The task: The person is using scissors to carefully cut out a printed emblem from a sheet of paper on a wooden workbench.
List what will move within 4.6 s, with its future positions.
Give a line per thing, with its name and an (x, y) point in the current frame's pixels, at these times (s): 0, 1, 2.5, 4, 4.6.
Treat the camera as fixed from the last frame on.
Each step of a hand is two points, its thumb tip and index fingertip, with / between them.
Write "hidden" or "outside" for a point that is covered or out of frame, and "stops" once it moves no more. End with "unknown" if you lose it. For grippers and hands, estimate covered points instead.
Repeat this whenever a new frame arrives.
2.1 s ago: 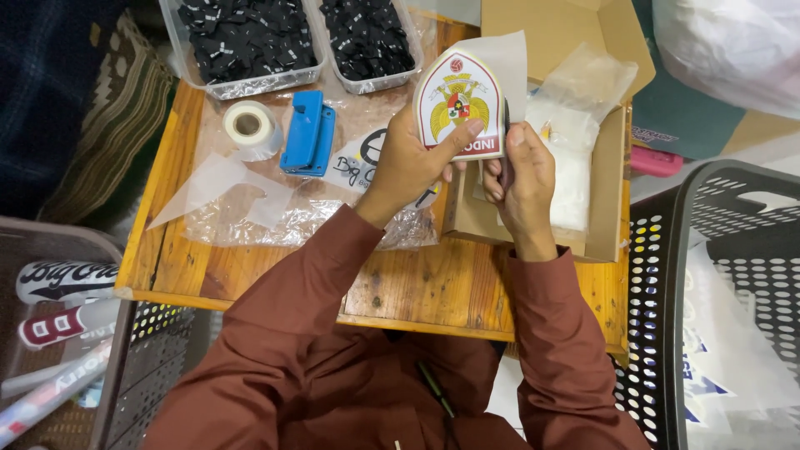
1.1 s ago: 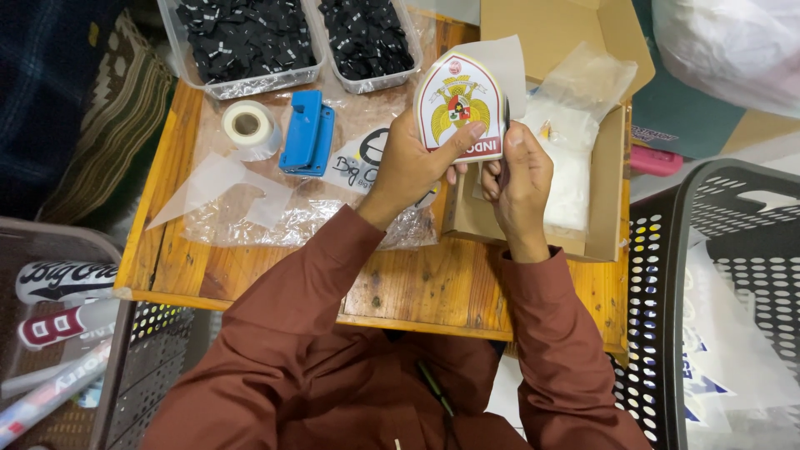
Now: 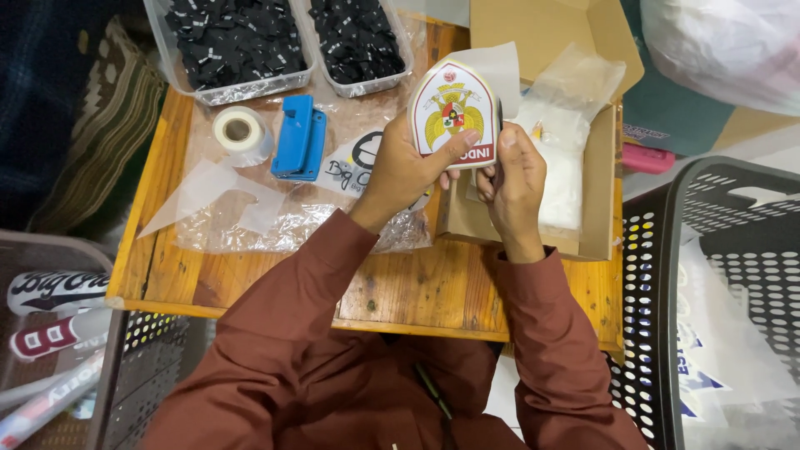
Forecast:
Indonesia emblem print: (454, 116) (457, 123) (454, 134) (455, 144) (453, 142)

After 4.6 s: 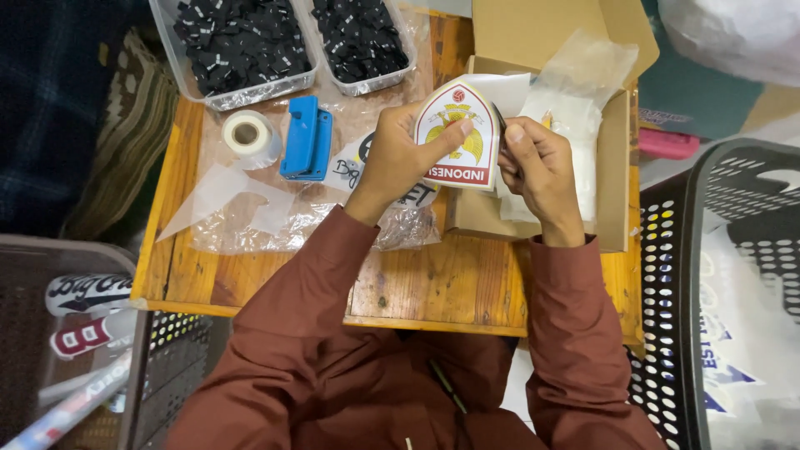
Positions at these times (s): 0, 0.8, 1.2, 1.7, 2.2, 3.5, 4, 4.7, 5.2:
Indonesia emblem print: (456, 136) (454, 140) (456, 143) (455, 143) (455, 145) (456, 154) (458, 156) stops
left hand: (475, 128)/(467, 128) (473, 126)/(463, 132) (472, 131)/(463, 134) (474, 132)/(464, 136) (477, 133)/(467, 137) (474, 145)/(467, 141) (475, 148)/(468, 142) (478, 150)/(472, 146) (479, 153)/(472, 149)

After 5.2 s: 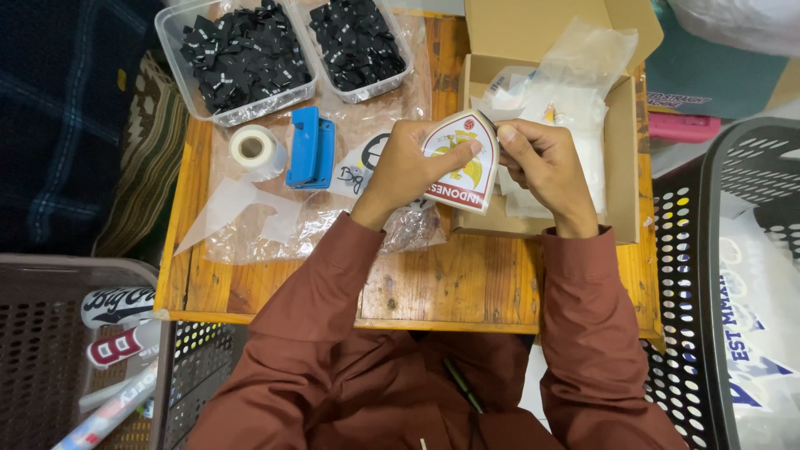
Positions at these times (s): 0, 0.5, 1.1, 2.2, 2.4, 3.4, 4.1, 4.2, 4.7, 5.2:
pink-handled thread snips: (496, 129) (495, 129) (494, 129) (493, 128) (493, 128) (533, 119) (568, 106) (568, 105) (572, 104) (564, 103)
Indonesia emblem print: (459, 160) (460, 163) (460, 165) (461, 170) (460, 170) (445, 112) (498, 97) (498, 98) (501, 94) (494, 96)
translucent paper offcut: hidden hidden hidden hidden hidden hidden (429, 142) (423, 142) (416, 136) (209, 190)
left hand: (478, 152)/(472, 148) (477, 155)/(475, 149) (478, 156)/(475, 150) (479, 163)/(474, 156) (479, 163)/(476, 155) (441, 103)/(455, 94) (405, 181)/(424, 127) (412, 165)/(420, 135) (393, 123)/(400, 114) (180, 201)/(200, 201)
right hand: (505, 128)/(480, 132) (504, 129)/(480, 130) (503, 130)/(479, 132) (502, 131)/(478, 131) (502, 131)/(478, 132) (489, 128)/(520, 125) (520, 105)/(555, 113) (520, 104)/(555, 113) (524, 104)/(558, 114) (516, 103)/(551, 106)

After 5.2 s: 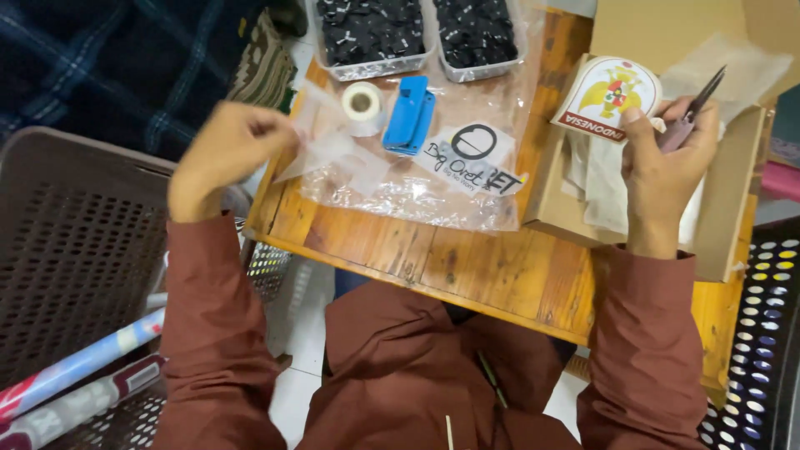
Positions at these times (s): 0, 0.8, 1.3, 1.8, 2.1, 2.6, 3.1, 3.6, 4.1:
pink-handled thread snips: (688, 117) (684, 117) (680, 124) (689, 119) (705, 121) (709, 121) (702, 121) (689, 122) (645, 131)
Indonesia emblem print: (610, 98) (607, 99) (610, 103) (619, 98) (636, 92) (640, 91) (632, 93) (617, 98) (574, 115)
translucent paper offcut: (312, 135) (330, 170) (322, 165) stops
Big Oret logo print: (470, 159) (470, 159) (477, 167) (474, 151) (509, 108) (481, 144) (473, 140) (477, 136) (520, 135)
left hand: (289, 138)/(304, 143) (341, 154)/(338, 142) (475, 215)/(484, 147) (476, 164)/(457, 171) (470, 121)/(491, 109) (476, 174)/(475, 175) (476, 173)/(474, 171) (501, 189)/(492, 166) (563, 123)/(569, 85)
right hand: (633, 108)/(671, 118) (628, 109)/(667, 122) (630, 112)/(664, 121) (637, 109)/(671, 123) (654, 107)/(686, 123) (658, 104)/(689, 123) (651, 107)/(682, 124) (636, 112)/(670, 125) (589, 133)/(629, 133)

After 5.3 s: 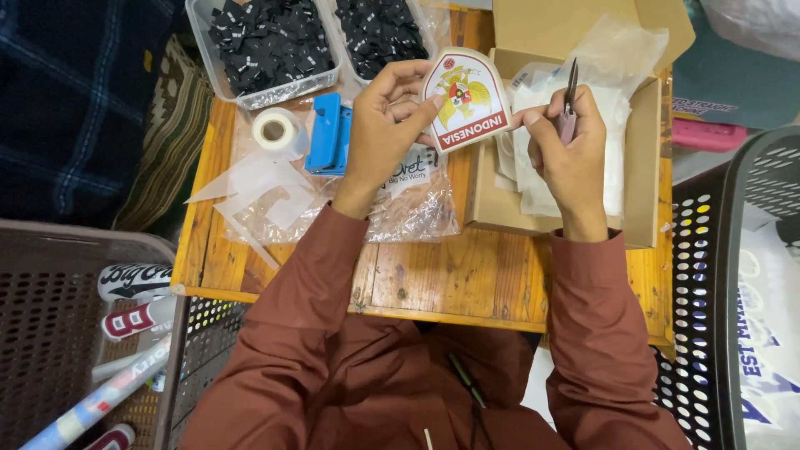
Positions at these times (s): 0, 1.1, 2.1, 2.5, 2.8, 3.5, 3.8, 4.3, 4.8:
pink-handled thread snips: (569, 109) (541, 111) (643, 97) (587, 106) (573, 108) (594, 105) (591, 108) (605, 106) (543, 120)
Indonesia emblem print: (466, 100) (411, 165) (396, 167) stops
Indonesia emblem print: hidden hidden (552, 99) (493, 117) (487, 113) (478, 113) (472, 108) (469, 113) (439, 88)
left hand: (442, 100)/(434, 73) (387, 164)/(389, 148) (472, 122)/(467, 72) (470, 127)/(459, 72) (459, 115)/(448, 74) (450, 131)/(444, 71) (451, 118)/(447, 82) (469, 153)/(462, 123) (454, 106)/(445, 92)
right hand: (533, 113)/(558, 121) (519, 149)/(538, 129) (582, 104)/(618, 103) (536, 117)/(568, 115) (518, 120)/(556, 116) (530, 113)/(573, 110) (534, 114)/(574, 112) (538, 105)/(586, 108) (483, 132)/(526, 125)

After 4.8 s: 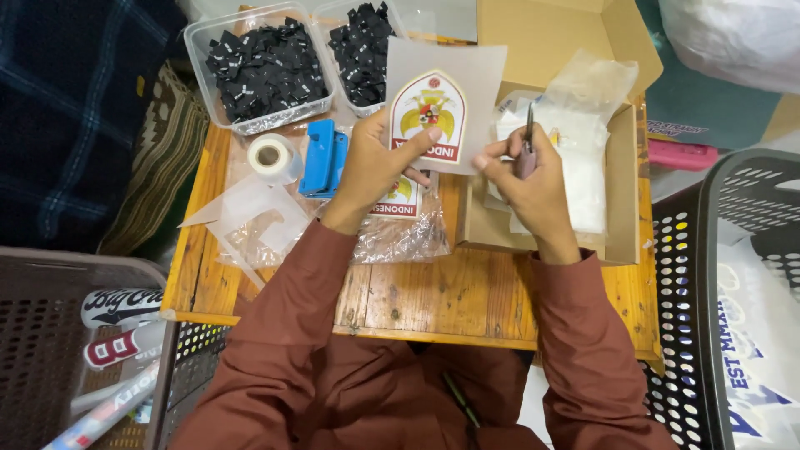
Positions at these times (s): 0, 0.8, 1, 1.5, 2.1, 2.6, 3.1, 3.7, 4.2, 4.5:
pink-handled thread snips: (528, 146) (470, 177) (472, 179) (475, 175) (476, 172) stops
Indonesia emblem print: (429, 117) (394, 95) (410, 104) (420, 107) (423, 109) (422, 109) (423, 110) (423, 113) stops
left hand: (444, 134)/(434, 121) (423, 110)/(405, 109) (437, 121)/(424, 121) (450, 135)/(438, 135) (452, 137)/(438, 125) stops
right hand: (471, 157)/(512, 151) (478, 158)/(451, 176) (478, 156)/(451, 172) (483, 154)/(457, 165) (487, 157)/(462, 166) (489, 158)/(464, 167) stops

